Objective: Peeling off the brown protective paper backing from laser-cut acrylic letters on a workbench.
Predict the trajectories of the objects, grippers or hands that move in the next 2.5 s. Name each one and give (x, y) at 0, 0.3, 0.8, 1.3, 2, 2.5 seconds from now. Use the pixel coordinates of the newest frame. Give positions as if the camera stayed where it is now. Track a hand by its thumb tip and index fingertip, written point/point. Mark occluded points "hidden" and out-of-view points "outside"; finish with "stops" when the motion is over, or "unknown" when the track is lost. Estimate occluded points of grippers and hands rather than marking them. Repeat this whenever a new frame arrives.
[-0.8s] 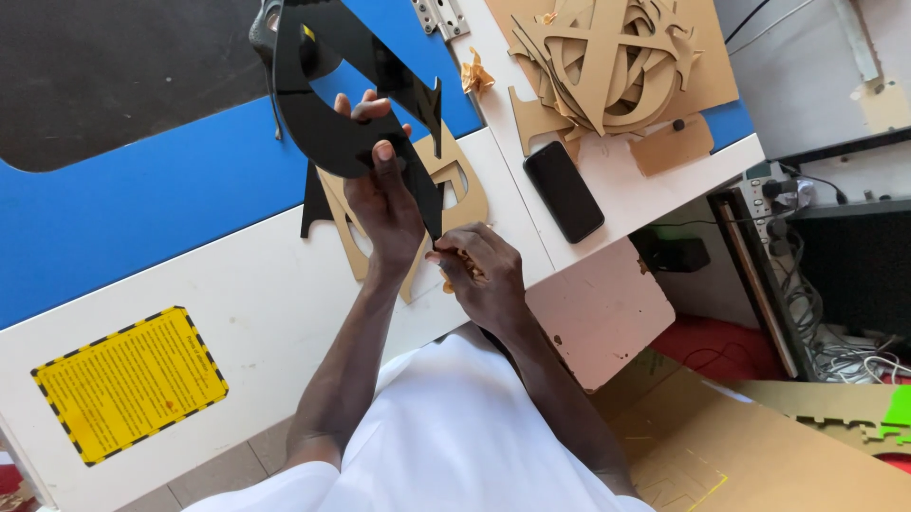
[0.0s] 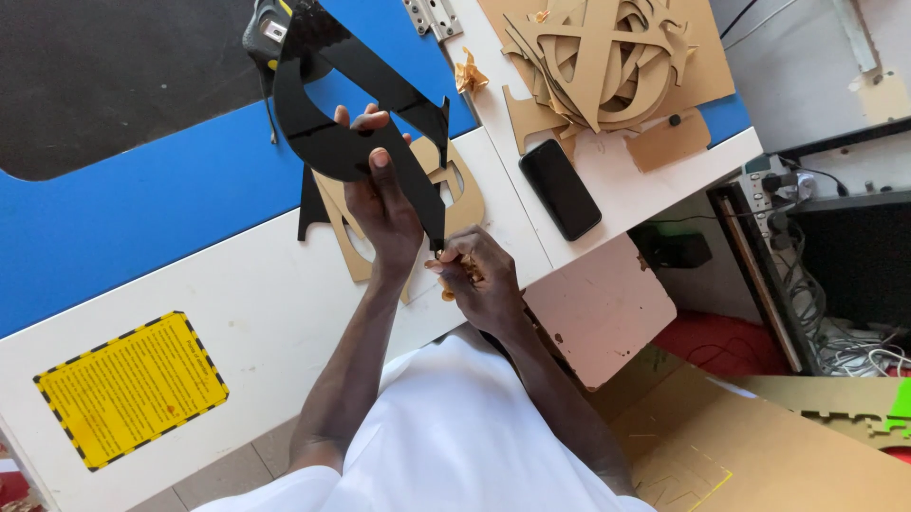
black acrylic letter R with brown backing: (364, 111) (365, 108) (365, 112) (363, 106) (397, 197) (397, 197)
crumpled brown backing paper: (458, 277) (464, 271) (462, 260) (498, 269) (453, 214) (487, 223)
left hand: (375, 154)/(341, 111) (374, 150)/(344, 107) (379, 149)/(353, 108) (409, 159)/(382, 121) (445, 183)/(468, 160) (440, 195)/(475, 176)
right hand: (435, 262)/(443, 260) (442, 254)/(438, 245) (436, 249)/(436, 249) (509, 239)/(509, 241) (469, 220)/(453, 193) (506, 194)/(506, 214)

